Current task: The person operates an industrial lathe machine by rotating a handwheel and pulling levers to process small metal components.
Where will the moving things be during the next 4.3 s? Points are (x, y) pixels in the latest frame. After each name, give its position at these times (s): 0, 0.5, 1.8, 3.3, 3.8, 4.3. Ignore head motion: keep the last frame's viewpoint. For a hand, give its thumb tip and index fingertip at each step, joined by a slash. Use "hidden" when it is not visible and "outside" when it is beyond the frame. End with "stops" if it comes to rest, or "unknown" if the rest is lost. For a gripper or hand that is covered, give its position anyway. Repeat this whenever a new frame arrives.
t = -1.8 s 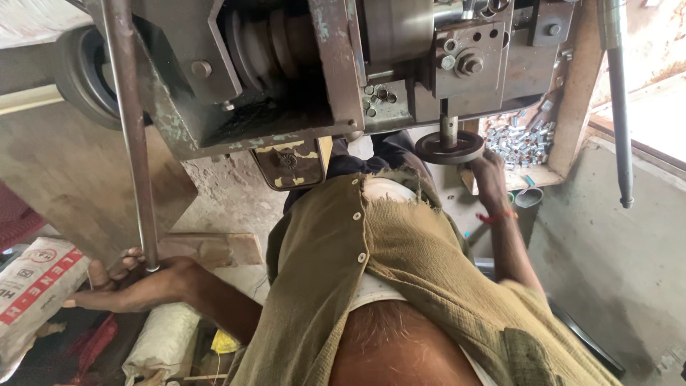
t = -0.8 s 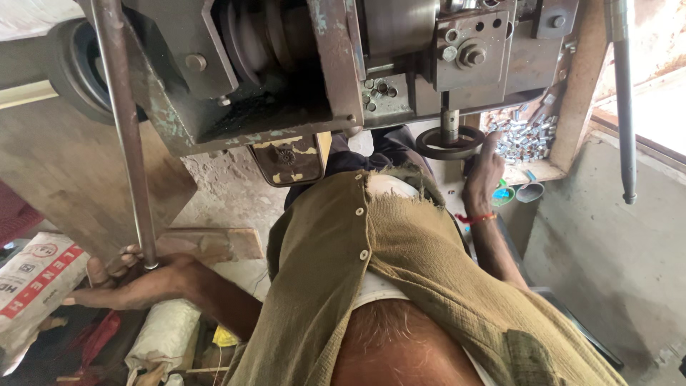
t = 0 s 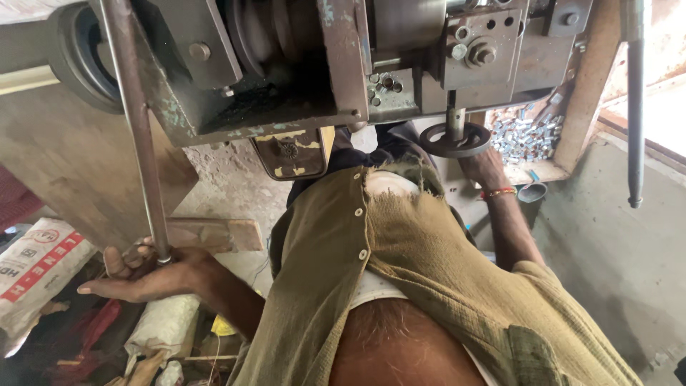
left hand: (84, 291)/(116, 254) (69, 293)/(97, 251) (72, 294)/(107, 254) (67, 292)/(104, 251) (65, 294)/(101, 255) (86, 299)/(116, 259)
right hand: (460, 149)/(448, 139) (447, 141)/(444, 134) (478, 147)/(472, 141) (517, 134)/(473, 143) (423, 143)/(424, 145) (432, 140)/(434, 134)

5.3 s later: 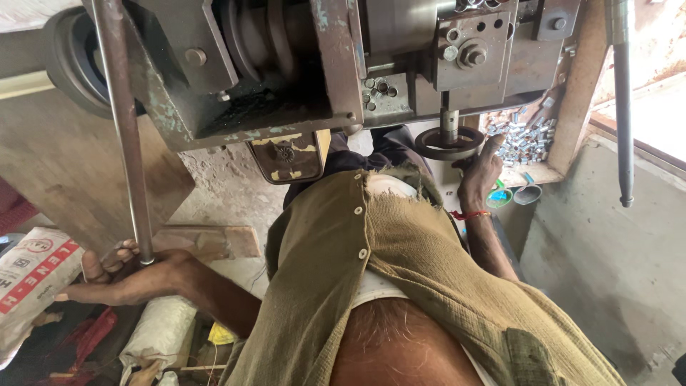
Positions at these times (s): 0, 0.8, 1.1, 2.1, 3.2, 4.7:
right hand: (504, 139)/(466, 134) (433, 143)/(430, 139) (427, 158)/(418, 158) (498, 135)/(466, 131) (442, 169)/(429, 169) (510, 132)/(467, 132)

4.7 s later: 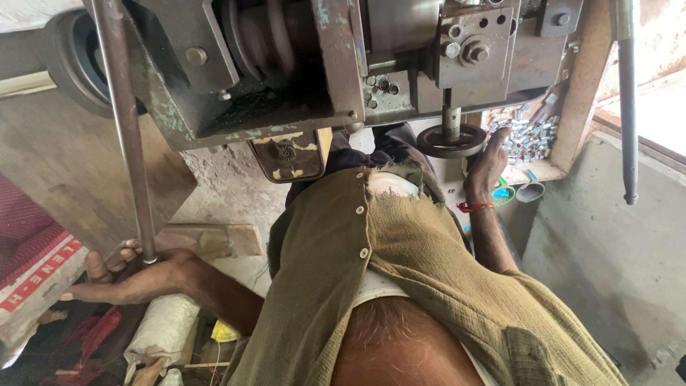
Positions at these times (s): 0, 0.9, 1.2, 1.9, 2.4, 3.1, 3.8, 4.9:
long steel lathe lever: (128, 120) (144, 119) (137, 112) (142, 109) (138, 113) (146, 118) (136, 116) (136, 114)
left hand: (69, 293)/(102, 258) (87, 292)/(106, 254) (77, 285)/(98, 248) (81, 282)/(103, 246) (78, 285)/(99, 248) (129, 259)/(82, 280) (76, 282)/(95, 249) (75, 276)/(94, 244)
right hand: (512, 132)/(469, 132) (446, 144)/(443, 138) (429, 157)/(423, 149) (516, 125)/(477, 125) (506, 127)/(474, 155) (445, 136)/(445, 130) (432, 159)/(429, 148) (480, 143)/(471, 142)

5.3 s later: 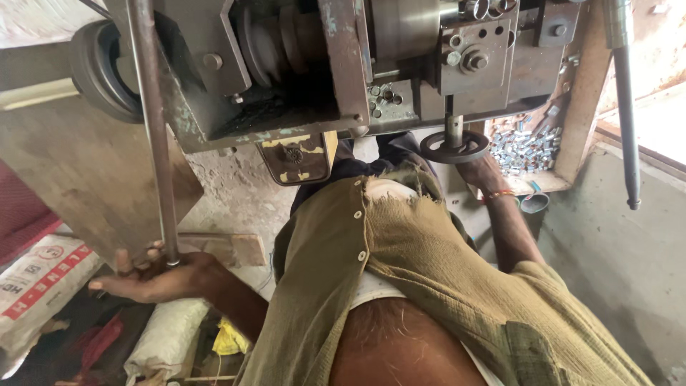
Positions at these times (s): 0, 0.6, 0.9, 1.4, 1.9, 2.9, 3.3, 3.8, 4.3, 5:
left hand: (96, 289)/(121, 254) (81, 289)/(104, 256) (83, 288)/(104, 257) (87, 290)/(110, 255) (92, 292)/(106, 261) (84, 287)/(104, 260) stops
right hand: (447, 153)/(433, 145) (426, 175)/(424, 161) (503, 142)/(468, 141) (459, 159)/(445, 169) (420, 167)/(415, 164) (495, 146)/(466, 141) (511, 137)/(468, 153) (476, 161)/(465, 165) (428, 158)/(430, 144) (501, 147)/(468, 147)

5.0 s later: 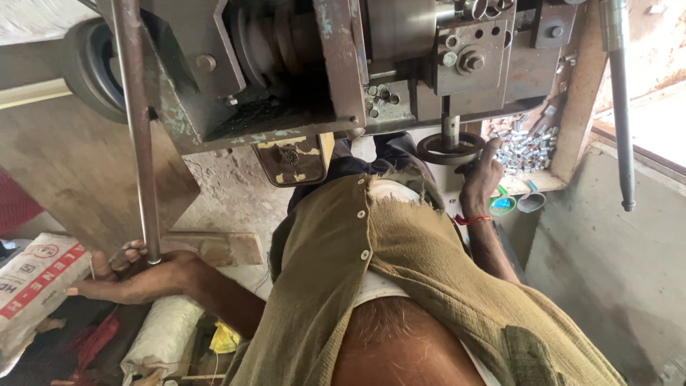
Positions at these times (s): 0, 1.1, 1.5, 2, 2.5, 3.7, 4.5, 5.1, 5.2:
right hand: (500, 144)/(467, 143) (421, 164)/(417, 143) (431, 166)/(429, 151) (475, 147)/(448, 159) (511, 132)/(470, 153) (460, 165)/(447, 167) (510, 138)/(470, 138) (452, 146)/(447, 149) (472, 157)/(461, 160)

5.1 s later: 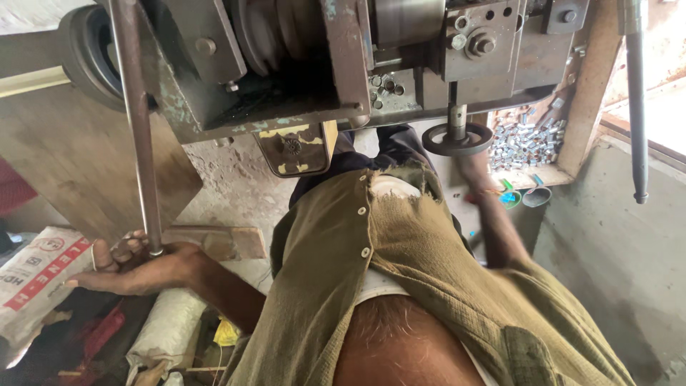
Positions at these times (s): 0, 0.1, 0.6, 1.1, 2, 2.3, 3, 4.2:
right hand: (458, 140)/(453, 143) (479, 152)/(467, 155) (429, 150)/(426, 144) (450, 151)/(444, 150) (424, 151)/(421, 149) (480, 158)/(469, 155) (472, 155)/(461, 149) (426, 143)/(425, 145)

